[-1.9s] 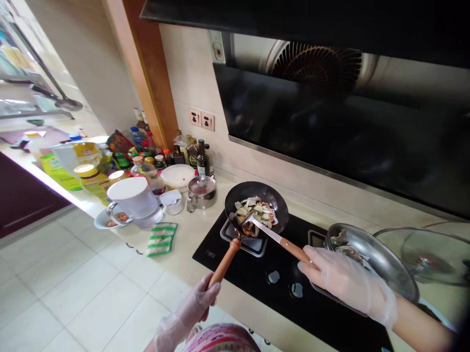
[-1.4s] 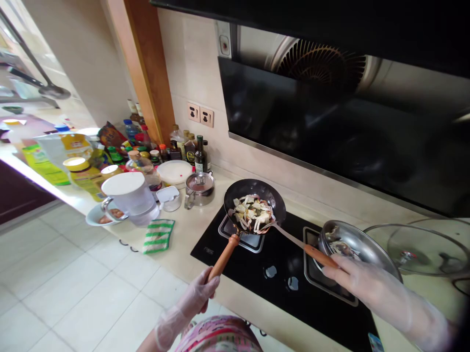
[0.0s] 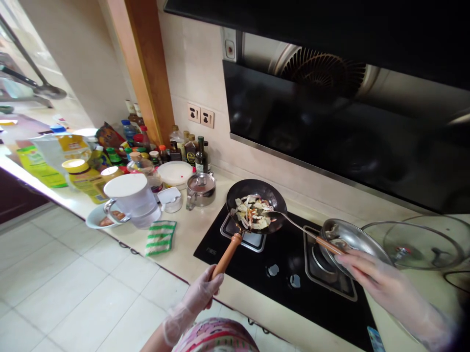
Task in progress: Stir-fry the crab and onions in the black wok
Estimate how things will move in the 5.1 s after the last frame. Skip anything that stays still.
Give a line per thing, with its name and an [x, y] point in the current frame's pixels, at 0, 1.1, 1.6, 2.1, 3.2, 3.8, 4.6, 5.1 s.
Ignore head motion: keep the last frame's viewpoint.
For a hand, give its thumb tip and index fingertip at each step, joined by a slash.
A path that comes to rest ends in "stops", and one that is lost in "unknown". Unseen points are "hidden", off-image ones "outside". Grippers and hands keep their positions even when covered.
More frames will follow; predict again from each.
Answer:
metal spatula with wooden handle: hidden [284, 215] [289, 203] [285, 203] [272, 196] [284, 203] [290, 208] [294, 212]
left hand: [223, 271]/[218, 266] [226, 273]/[218, 268] [226, 274]/[218, 269] [230, 276]/[222, 270] [199, 242]/[195, 250] [203, 249]/[199, 251] [208, 257]/[199, 254] [215, 262]/[204, 259]

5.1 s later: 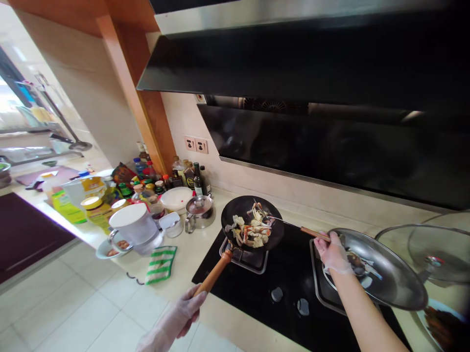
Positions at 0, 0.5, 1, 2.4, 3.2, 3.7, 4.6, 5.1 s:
metal spatula with wooden handle: [291, 225] [285, 225] [285, 220] [260, 231] [250, 223] [251, 234] [257, 242] [255, 228]
crab pieces and onions: [251, 229] [247, 232] [247, 229] [244, 231] [242, 232] [243, 229] [248, 229] [245, 231]
right hand: [328, 232]/[323, 233] [307, 243]/[303, 239] [301, 243]/[300, 237] [276, 255]/[276, 249] [256, 225]/[254, 226] [276, 237]/[276, 236] [287, 239]/[282, 243] [279, 238]/[278, 239]

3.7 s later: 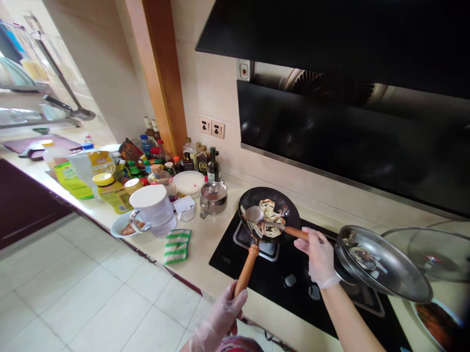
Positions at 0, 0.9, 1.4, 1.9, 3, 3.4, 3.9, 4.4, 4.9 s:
metal spatula with wooden handle: [278, 225] [282, 232] [287, 220] [303, 221] [310, 226] [315, 228] [323, 230] [306, 242] [298, 244]
right hand: [307, 230]/[304, 229] [314, 232]/[309, 236] [315, 232]/[310, 232] [335, 241]/[329, 237] [319, 242]/[313, 242] [337, 235]/[334, 235] [357, 262]/[353, 256] [340, 278]/[332, 272] [333, 283]/[325, 275]

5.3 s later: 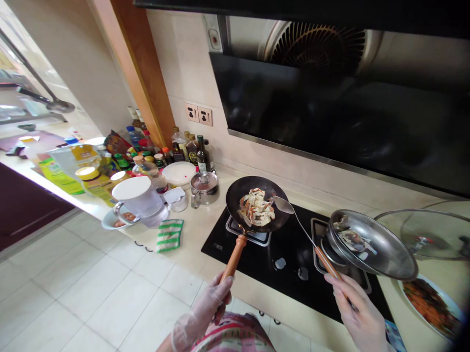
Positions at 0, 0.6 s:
metal spatula with wooden handle: [308, 237] [302, 248]

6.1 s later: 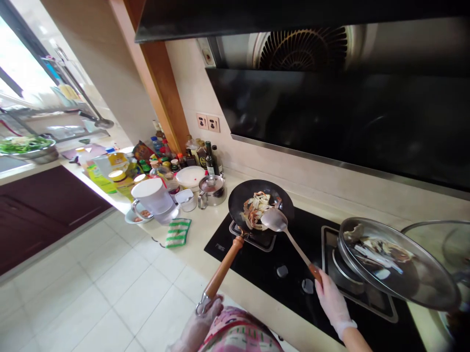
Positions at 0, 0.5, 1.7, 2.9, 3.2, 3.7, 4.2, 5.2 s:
metal spatula with wooden handle: [297, 246] [265, 212] [296, 238] [299, 237] [303, 230] [304, 235] [298, 223] [304, 229]
left hand: [225, 302]/[221, 302] [210, 281]/[215, 281] [246, 281]/[240, 290] [246, 291]/[240, 295] [247, 286]/[239, 289] [247, 289]/[241, 294] [244, 292]/[240, 298] unknown
right hand: [318, 282]/[315, 272] [276, 226]/[275, 222] [321, 282]/[314, 270] [315, 275]/[312, 265] [319, 276]/[318, 265] [320, 273]/[318, 264] [313, 250]/[313, 244] unknown

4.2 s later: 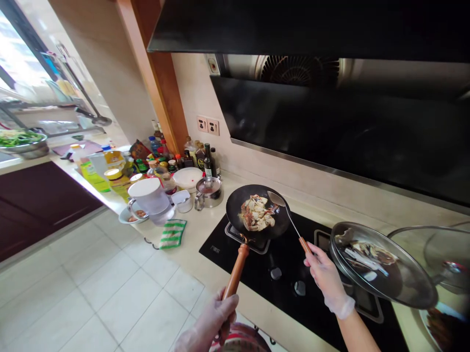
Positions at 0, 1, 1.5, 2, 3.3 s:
metal spatula with wooden handle: [293, 224] [298, 230] [301, 233] [304, 239] [297, 250]

